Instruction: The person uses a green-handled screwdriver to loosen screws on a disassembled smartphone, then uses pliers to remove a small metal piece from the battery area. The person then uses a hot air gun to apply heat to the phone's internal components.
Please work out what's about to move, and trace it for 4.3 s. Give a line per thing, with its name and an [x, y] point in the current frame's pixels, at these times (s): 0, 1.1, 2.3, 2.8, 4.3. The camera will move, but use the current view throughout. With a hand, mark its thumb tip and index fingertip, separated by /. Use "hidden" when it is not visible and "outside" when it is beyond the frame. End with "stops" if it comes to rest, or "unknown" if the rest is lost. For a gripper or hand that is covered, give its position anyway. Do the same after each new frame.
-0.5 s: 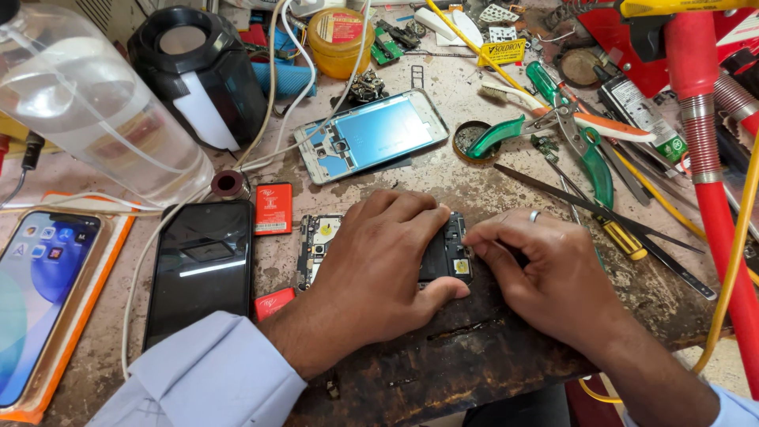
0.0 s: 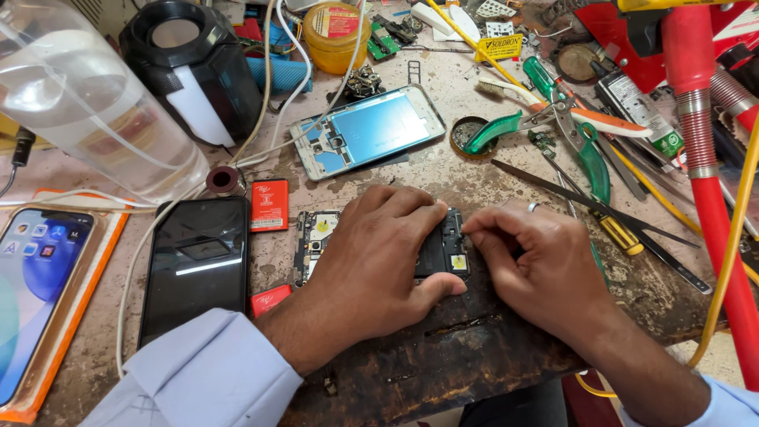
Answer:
red and black hot air gun: [689, 45] [689, 45] [689, 45] [689, 45] outside
small serrated metal blade: hidden [506, 253] [502, 220] stops
left hand: [455, 291]/[440, 207] [456, 289]/[440, 208] [447, 277]/[448, 243] [450, 273]/[439, 233] [440, 297]/[425, 203]
right hand: [481, 235]/[474, 225] [480, 238]/[470, 231] outside [753, 29]/[659, 59] outside

